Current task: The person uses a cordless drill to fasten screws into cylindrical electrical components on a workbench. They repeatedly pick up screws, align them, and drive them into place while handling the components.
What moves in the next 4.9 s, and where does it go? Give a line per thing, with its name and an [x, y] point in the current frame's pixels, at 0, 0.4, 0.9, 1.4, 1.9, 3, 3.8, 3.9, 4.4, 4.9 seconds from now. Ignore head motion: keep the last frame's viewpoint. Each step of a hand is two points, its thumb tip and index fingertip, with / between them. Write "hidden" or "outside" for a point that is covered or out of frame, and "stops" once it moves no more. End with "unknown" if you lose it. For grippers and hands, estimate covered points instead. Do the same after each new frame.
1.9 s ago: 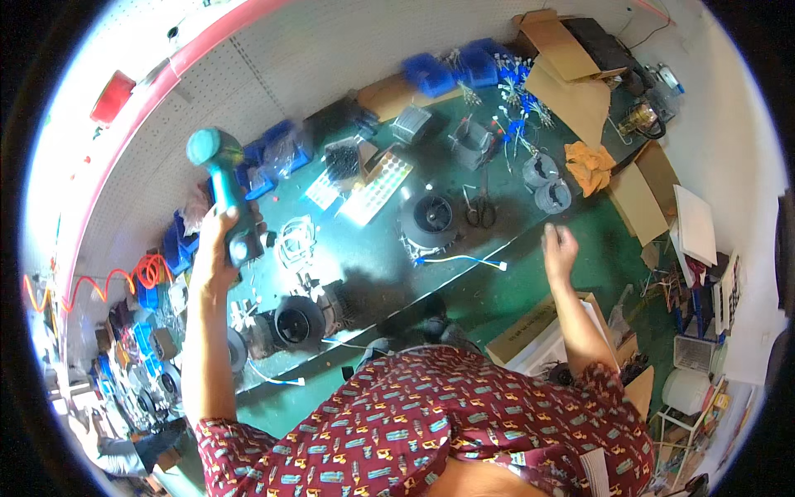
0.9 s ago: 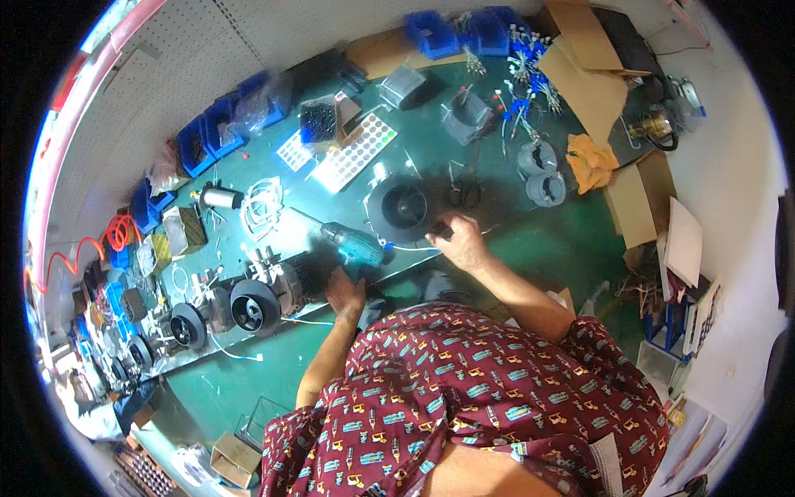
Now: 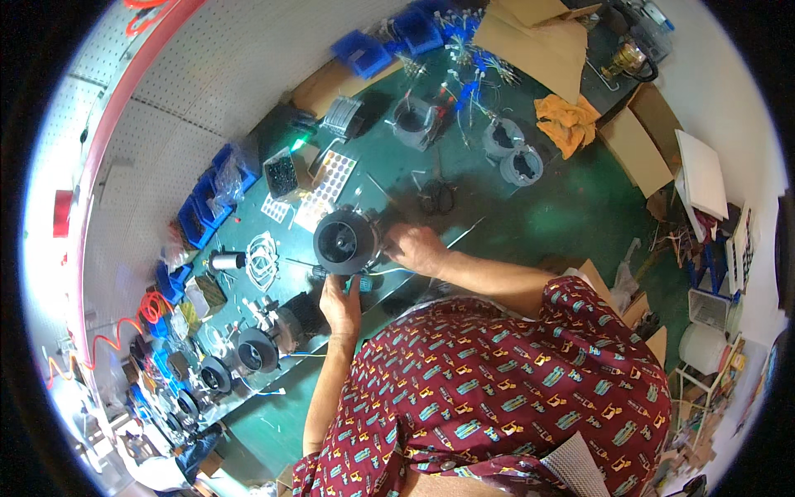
teal cordless drill: [352, 281] [352, 281] [352, 281] [352, 281] [352, 281] [342, 264] [376, 281] [376, 281] [365, 312] [316, 348]
metal motor assembly with black fan wheel: [349, 242] [349, 242] [348, 242] [347, 247] [348, 246] [332, 250] [340, 245] stops
left hand: [355, 277]/[346, 272] [352, 281]/[343, 274] [330, 264]/[329, 247] [337, 270]/[329, 253] [326, 262]/[321, 239] [365, 273]/[350, 263] [377, 305]/[343, 291] [376, 304]/[341, 290] [360, 318]/[333, 309] [321, 356]/[312, 346]
right hand: [388, 253]/[393, 241] [390, 257]/[389, 243] [365, 216]/[358, 211] [365, 220]/[359, 216] [376, 207]/[373, 204] [409, 217]/[412, 209] [301, 184]/[288, 186] [311, 182]/[289, 184] [282, 169]/[280, 165] [275, 138]/[269, 141]

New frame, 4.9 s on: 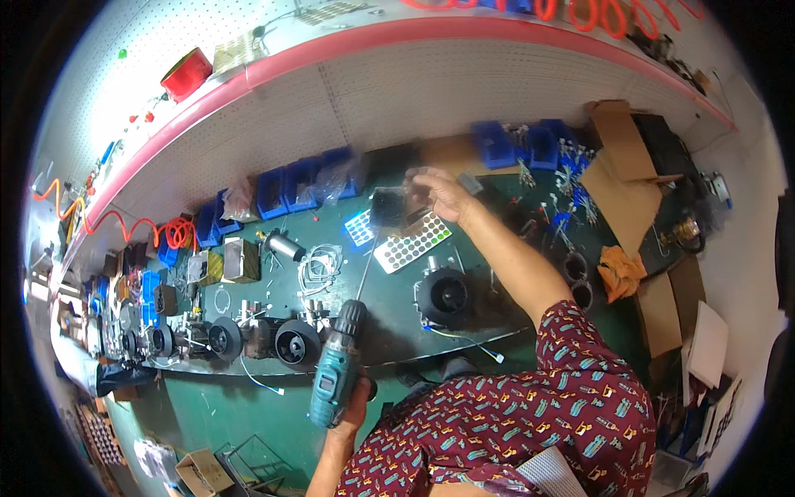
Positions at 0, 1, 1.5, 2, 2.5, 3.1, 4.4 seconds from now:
teal cordless drill: [335, 370] [379, 338] [357, 311] [338, 275] [365, 268] [391, 271] [311, 306]
metal motor assembly with black fan wheel: [442, 296] [442, 296] [442, 296] [442, 296] [418, 302] [416, 303] [431, 305]
left hand: [362, 380]/[358, 368] [403, 355]/[399, 335] [384, 340]/[373, 325] [355, 313]/[350, 291] [373, 304]/[369, 281] [394, 301]/[390, 278] [331, 345]/[316, 317]
right hand: [418, 176]/[409, 174] [513, 255]/[504, 252] [495, 272]/[483, 269] [432, 278]/[427, 278] [427, 282]/[416, 273] [417, 295]/[417, 277] [473, 301]/[462, 297]

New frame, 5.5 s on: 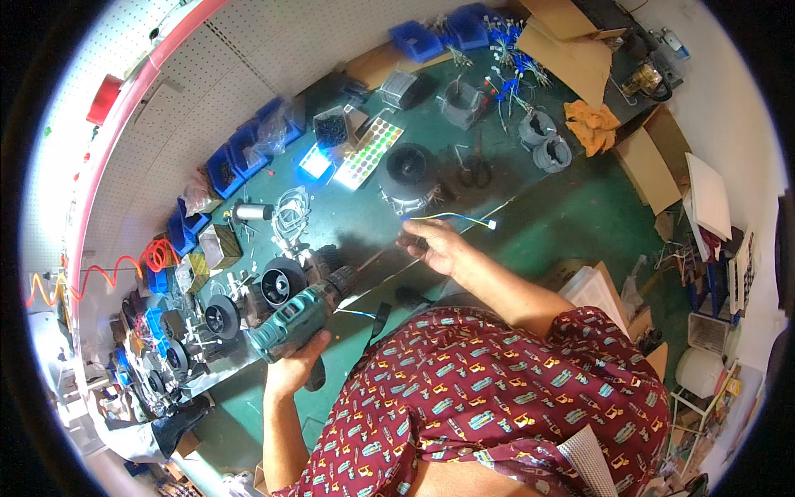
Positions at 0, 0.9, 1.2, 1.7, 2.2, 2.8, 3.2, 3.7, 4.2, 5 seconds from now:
teal cordless drill: [298, 319] [305, 306] [298, 274] [310, 202] [319, 201] [325, 202] [320, 194] [325, 200] [325, 200] [317, 193]
left hand: [325, 337]/[316, 323] [321, 324]/[315, 304] [314, 297]/[311, 277] [315, 238]/[319, 210] [322, 239]/[322, 208] [323, 231]/[319, 203] [327, 235]/[329, 200] [331, 241]/[331, 202] [331, 242]/[330, 208] [324, 235]/[329, 198]
right hand: [407, 224]/[405, 226] [394, 223]/[389, 225] [395, 223]/[387, 227] [386, 223]/[383, 228] [387, 225]/[382, 229] [386, 225]/[380, 228] [384, 225]/[378, 228] [381, 226]/[377, 229] [378, 223]/[372, 226] [415, 204]/[421, 193]

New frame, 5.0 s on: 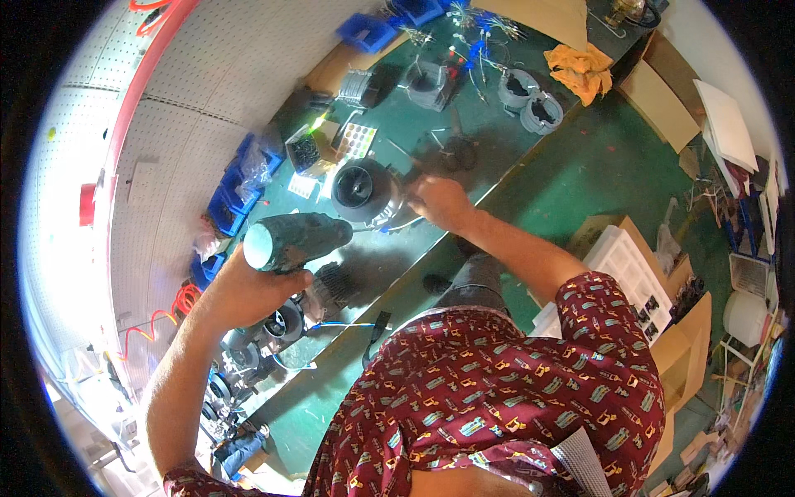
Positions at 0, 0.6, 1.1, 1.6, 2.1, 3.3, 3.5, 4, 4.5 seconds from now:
teal cordless drill: [291, 241] [280, 234] [275, 228] [273, 219] [282, 207] [280, 194] [279, 189] [287, 200] [284, 200]
metal motor assembly with black fan wheel: [369, 193] [365, 192] [365, 191] [363, 188] [365, 183] [369, 176] stops
left hand: [307, 281]/[306, 241] [298, 276]/[294, 242] [295, 266]/[286, 252] [293, 258]/[281, 250] [299, 249]/[286, 245] [297, 229]/[287, 226] [296, 225]/[286, 225] [307, 238]/[297, 240] [308, 236]/[299, 235]
right hand: [413, 205]/[417, 192] [407, 201]/[413, 191] [406, 198]/[410, 188] [399, 194]/[404, 185] [396, 188]/[400, 175] [395, 171]/[398, 162] [397, 174]/[401, 164] [405, 176]/[408, 168] [401, 188]/[413, 162]

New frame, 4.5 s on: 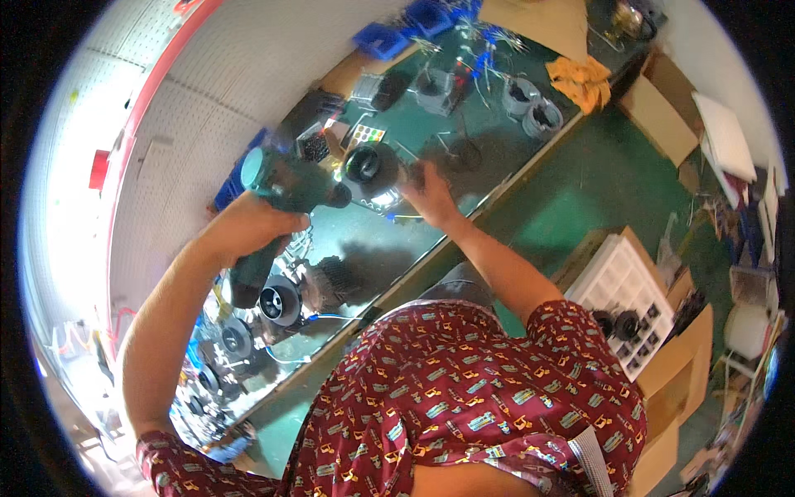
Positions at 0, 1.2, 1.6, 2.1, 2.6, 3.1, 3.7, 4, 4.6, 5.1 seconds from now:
teal cordless drill: [288, 185] [291, 109] [328, 189] [309, 217] [305, 229] [310, 229] [302, 236] [288, 265] [329, 276] [318, 289]
metal motor assembly with black fan wheel: [375, 173] [380, 146] [391, 178] [383, 179] [378, 187] [380, 187] [378, 191] [385, 185] [367, 199] [375, 189]
left hand: [309, 223]/[300, 222] [297, 148]/[291, 153] [315, 227]/[323, 202] [327, 252]/[322, 220] [319, 261]/[319, 230] [323, 262]/[326, 231] [327, 269]/[321, 243] [314, 291]/[302, 260] [351, 291]/[342, 264] [344, 306]/[337, 281]
right hand: [403, 188]/[417, 164] [390, 161]/[397, 147] [400, 197]/[402, 164] [400, 201]/[406, 165] [395, 204]/[403, 169] [396, 204]/[405, 168] [397, 205]/[406, 171] [414, 202]/[418, 171] [404, 183]/[372, 174] [443, 144]/[435, 140]

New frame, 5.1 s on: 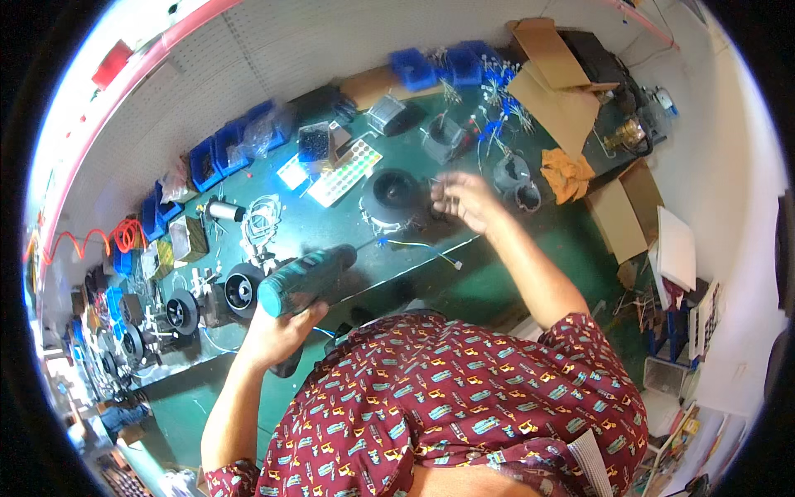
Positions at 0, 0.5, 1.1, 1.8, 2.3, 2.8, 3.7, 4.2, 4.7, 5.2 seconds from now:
teal cordless drill: [302, 281] [310, 289] [305, 288] [342, 200] [355, 195] [364, 191] [362, 185] [294, 235] [270, 269] [250, 289]
metal motor assembly with black fan wheel: [395, 203] [395, 203] [395, 203] [377, 203] [381, 209] [379, 218] [374, 215] [385, 203] stops
left hand: [327, 306]/[324, 279] [329, 321]/[325, 295] [325, 318]/[319, 300] [347, 241]/[345, 209] [352, 235]/[349, 210] [352, 226]/[357, 197] [361, 229]/[370, 197] [321, 270]/[316, 262] [303, 291]/[302, 278] [286, 306]/[277, 288]
right hand: [443, 185]/[437, 179] [429, 224]/[426, 225] [422, 222]/[419, 224] [402, 228]/[389, 220] [400, 230]/[386, 218] [365, 237]/[379, 204] [382, 235]/[386, 215] [447, 199]/[440, 194] [431, 176]/[418, 171] [379, 170]/[372, 172]

